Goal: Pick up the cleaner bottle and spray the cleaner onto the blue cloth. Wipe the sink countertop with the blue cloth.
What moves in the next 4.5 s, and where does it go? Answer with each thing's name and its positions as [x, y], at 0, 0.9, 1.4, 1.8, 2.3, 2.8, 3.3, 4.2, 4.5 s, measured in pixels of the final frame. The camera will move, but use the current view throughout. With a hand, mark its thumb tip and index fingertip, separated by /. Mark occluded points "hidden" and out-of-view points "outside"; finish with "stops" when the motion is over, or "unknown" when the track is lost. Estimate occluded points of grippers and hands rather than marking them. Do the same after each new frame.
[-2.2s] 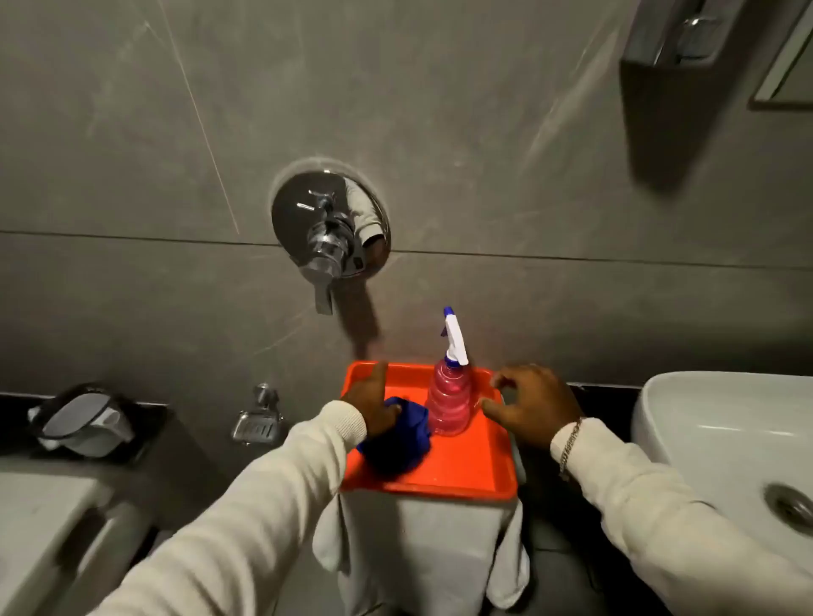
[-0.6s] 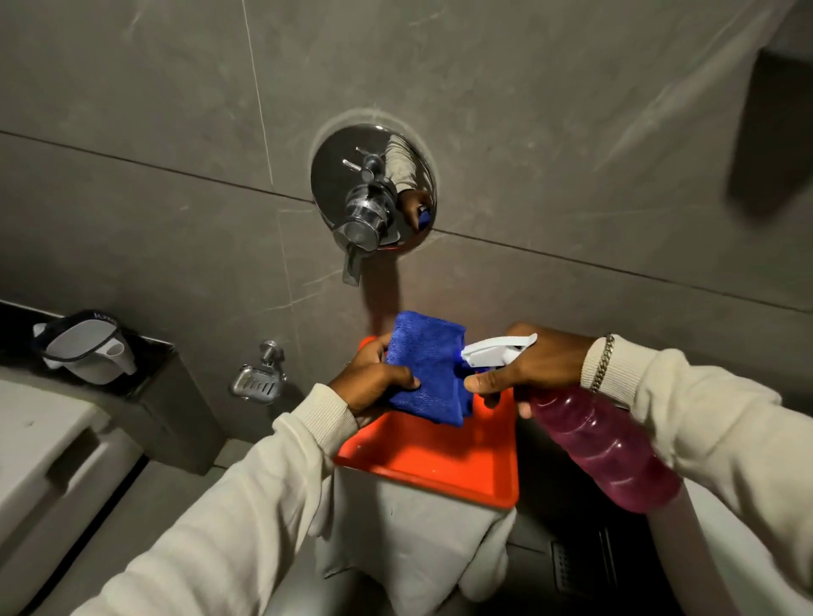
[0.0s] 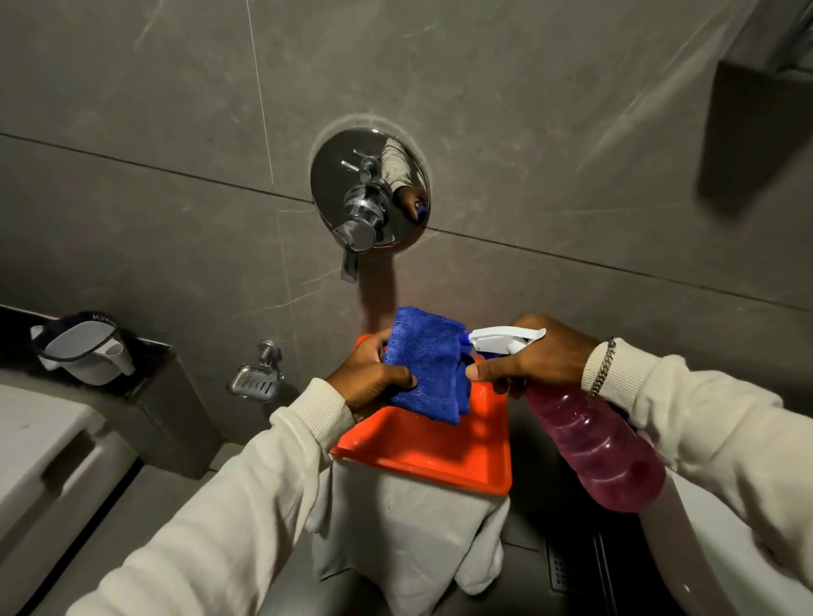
pink spray bottle: [579, 425] [481, 377] [466, 381] [476, 384] [458, 392] stops
blue cloth: [428, 363] [390, 372] [378, 402] [433, 415] [771, 584] outside outside outside outside
left hand: [416, 384]/[429, 341] [379, 392]/[385, 354] [365, 426]/[372, 380] [417, 445]/[424, 394] [738, 583]/[753, 522] outside outside outside outside
right hand: [464, 372]/[481, 370] [466, 317]/[473, 318] [455, 328]/[470, 326] [480, 396]/[495, 362] [765, 589]/[753, 555] outside outside outside outside

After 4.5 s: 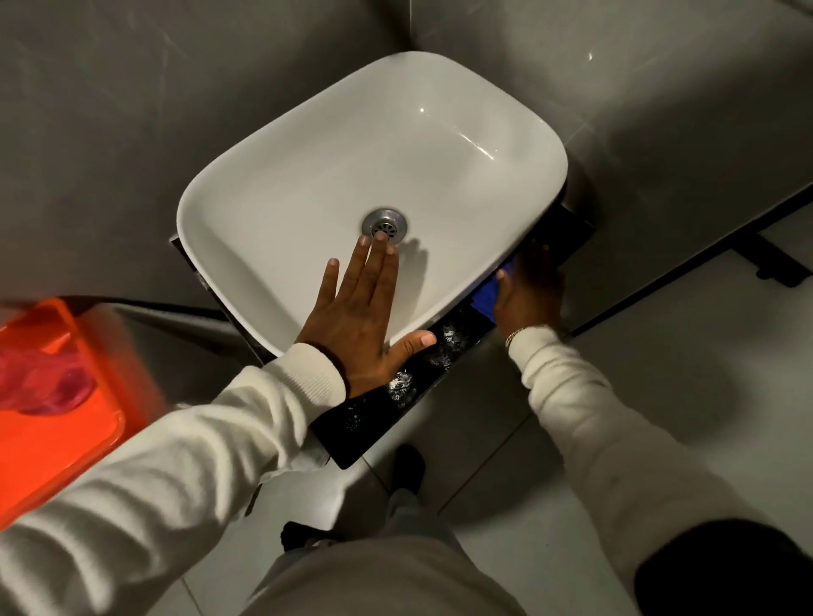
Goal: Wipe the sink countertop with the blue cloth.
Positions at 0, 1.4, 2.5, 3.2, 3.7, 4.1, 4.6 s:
blue cloth: [489, 295] [416, 364] [329, 423] [257, 437] [305, 401] [262, 370] [211, 321]
left hand: [431, 330]/[391, 246] [363, 335]/[351, 243] [260, 302]/[261, 217] [240, 358]/[217, 279] [351, 419]/[311, 383] [320, 378]/[279, 350] [270, 317]/[224, 293]
right hand: [504, 275]/[525, 251] [420, 357]/[436, 329] [311, 435]/[357, 398] [266, 432]/[295, 399] [292, 356]/[258, 323] [223, 342]/[177, 290] [188, 335]/[166, 285]

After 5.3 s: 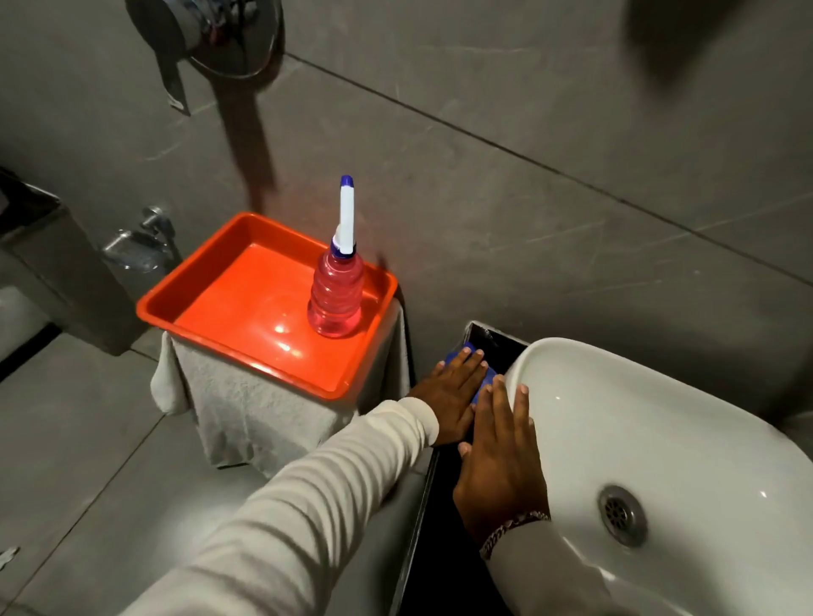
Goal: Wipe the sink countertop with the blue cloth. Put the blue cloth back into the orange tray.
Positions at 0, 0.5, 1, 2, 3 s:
blue cloth: [470, 370] [482, 350] [477, 353] [457, 374] [240, 288]
left hand: [475, 403]/[482, 362] [477, 376]/[483, 333] [475, 346]/[445, 335] [471, 373]/[439, 359] [231, 277]/[230, 256]
right hand: [464, 457]/[485, 398] [461, 460]/[489, 393] [465, 446]/[491, 380] [473, 415]/[506, 371] [251, 291]/[246, 302]

